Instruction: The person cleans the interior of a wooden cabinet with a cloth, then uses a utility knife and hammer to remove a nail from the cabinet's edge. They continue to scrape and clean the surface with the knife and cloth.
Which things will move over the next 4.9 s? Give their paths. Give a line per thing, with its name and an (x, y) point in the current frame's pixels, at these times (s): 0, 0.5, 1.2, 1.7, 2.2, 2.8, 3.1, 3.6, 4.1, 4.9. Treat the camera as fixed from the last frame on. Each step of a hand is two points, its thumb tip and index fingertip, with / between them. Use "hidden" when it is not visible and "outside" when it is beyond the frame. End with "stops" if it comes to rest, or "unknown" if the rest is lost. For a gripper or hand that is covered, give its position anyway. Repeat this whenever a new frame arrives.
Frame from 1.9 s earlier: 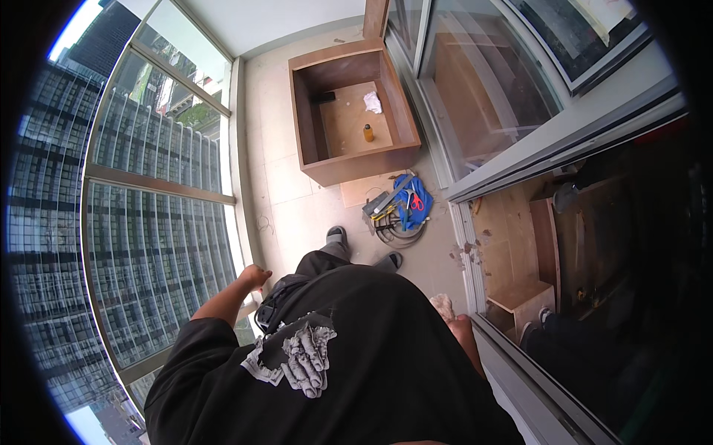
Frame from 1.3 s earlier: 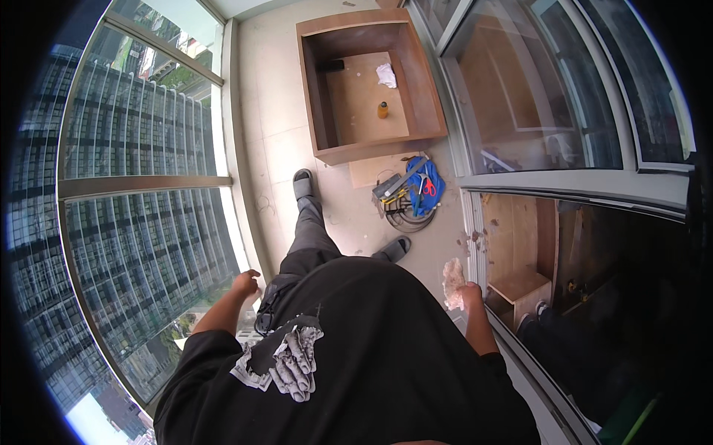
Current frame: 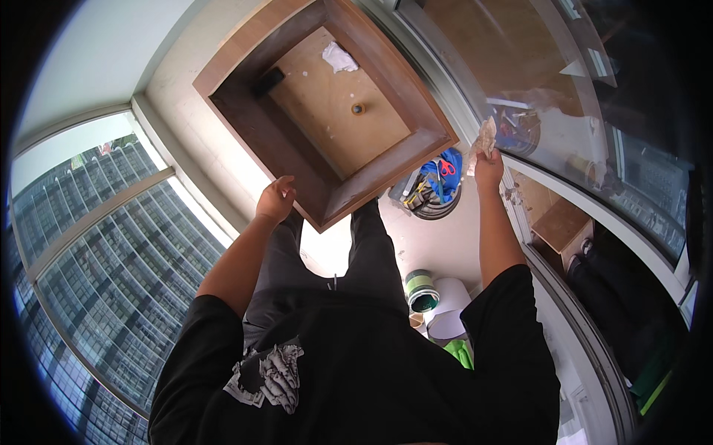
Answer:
beige stained cloth: (485, 142) (462, 124) outside (369, 6) (379, 15) (376, 4) (372, 2) outside (366, 3) (360, 6)
left hand: (293, 192)/(292, 178) outside outside stops
right hand: (477, 151)/(480, 152) (463, 121)/(462, 119) outside outside (373, 4)/(377, 4) outside outside outside outside outside

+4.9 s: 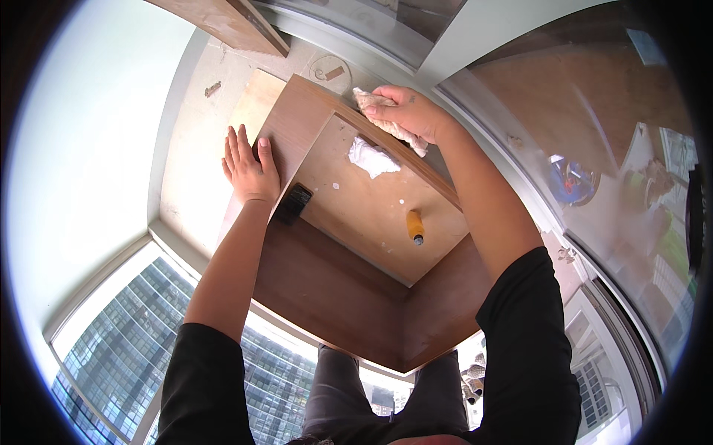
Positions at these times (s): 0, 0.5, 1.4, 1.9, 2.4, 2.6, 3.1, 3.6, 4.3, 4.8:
beige stained cloth: (387, 120) (370, 116) (377, 119) (387, 128) (391, 133) (421, 156) (438, 159) (406, 126) (455, 164) (456, 167)
right hand: (369, 105)/(369, 100) (347, 106)/(349, 95) (357, 110)/(353, 100) (373, 120)/(372, 110) (379, 127)/(377, 114) (406, 150)/(404, 138) (426, 154)/(429, 140) (389, 152)/(403, 153) (433, 190)/(447, 176) (432, 187)/(448, 181)

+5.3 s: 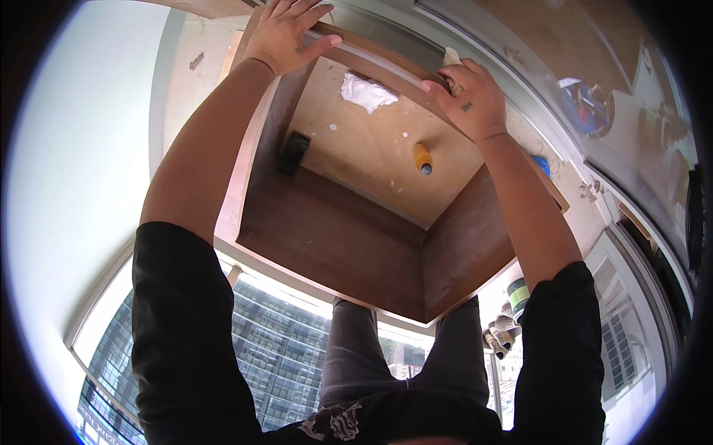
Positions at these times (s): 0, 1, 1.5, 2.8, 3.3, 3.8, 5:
beige stained cloth: (451, 65) (443, 87) (431, 80) (460, 101) (434, 87) (459, 101) (481, 120)
left hand: (331, 40)/outside (330, 54)/(312, 1) (330, 55)/outside stops
right hand: (430, 82)/(443, 74) (430, 78)/(421, 72) (415, 75)/(408, 67) (445, 93)/(438, 89) (421, 80)/(417, 79) (440, 92)/(432, 86) (467, 112)/(459, 107)

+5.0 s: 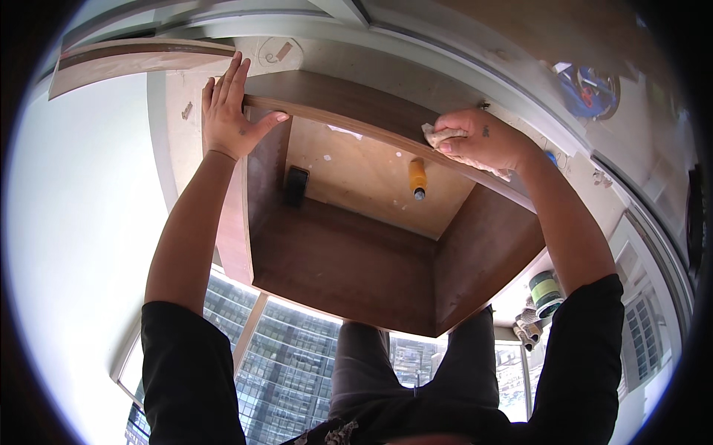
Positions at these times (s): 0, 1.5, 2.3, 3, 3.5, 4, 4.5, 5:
beige stained cloth: (457, 152) (408, 134) (331, 107) (387, 128) (519, 188) (517, 188) (540, 199) (539, 200)
right hand: (439, 148)/(432, 139) (387, 129)/(381, 116) (309, 102)/(314, 94) (381, 129)/(381, 114) (506, 186)/(498, 173) (505, 182)/(500, 172) (530, 190)/(527, 180) (528, 191)/(526, 186)

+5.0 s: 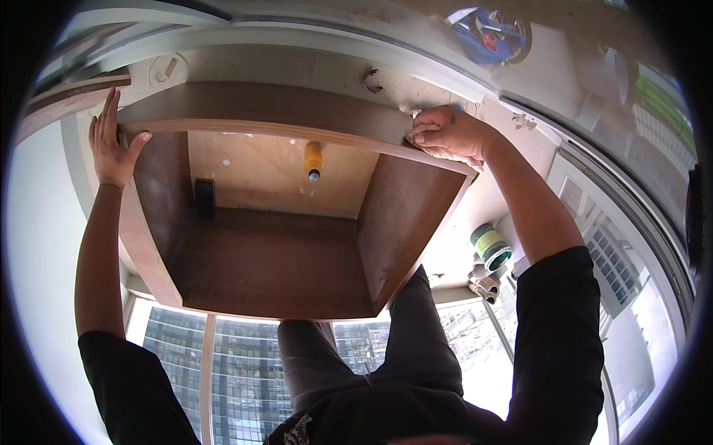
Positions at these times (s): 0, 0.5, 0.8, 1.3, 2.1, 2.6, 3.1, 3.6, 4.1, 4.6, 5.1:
beige stained cloth: (439, 149) (479, 162) (466, 159) (465, 160) (332, 128) (310, 117) (277, 118) (431, 155) (493, 164) (488, 168) (505, 172)
right hand: (423, 142)/(422, 138) (454, 156)/(453, 154) (440, 153)/(436, 147) (436, 152)/(432, 147) (309, 121)/(313, 117) (280, 110)/(286, 110) (239, 110)/(247, 104) (409, 144)/(405, 136) (477, 157)/(473, 151) (465, 160)/(460, 156) (483, 164)/(479, 160)

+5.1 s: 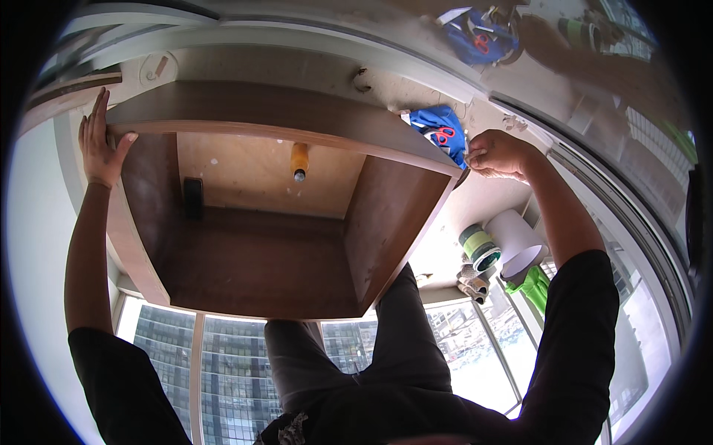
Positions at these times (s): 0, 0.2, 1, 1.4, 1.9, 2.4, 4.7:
beige stained cloth: (490, 172) (476, 165) (463, 164) (450, 167) (467, 163) (443, 159) (366, 115)
right hand: (467, 165)/(463, 160) (456, 160)/(453, 156) (439, 159)/(435, 152) (437, 163)/(433, 157) (437, 155)/(437, 150) (422, 154)/(420, 150) (381, 132)/(358, 131)

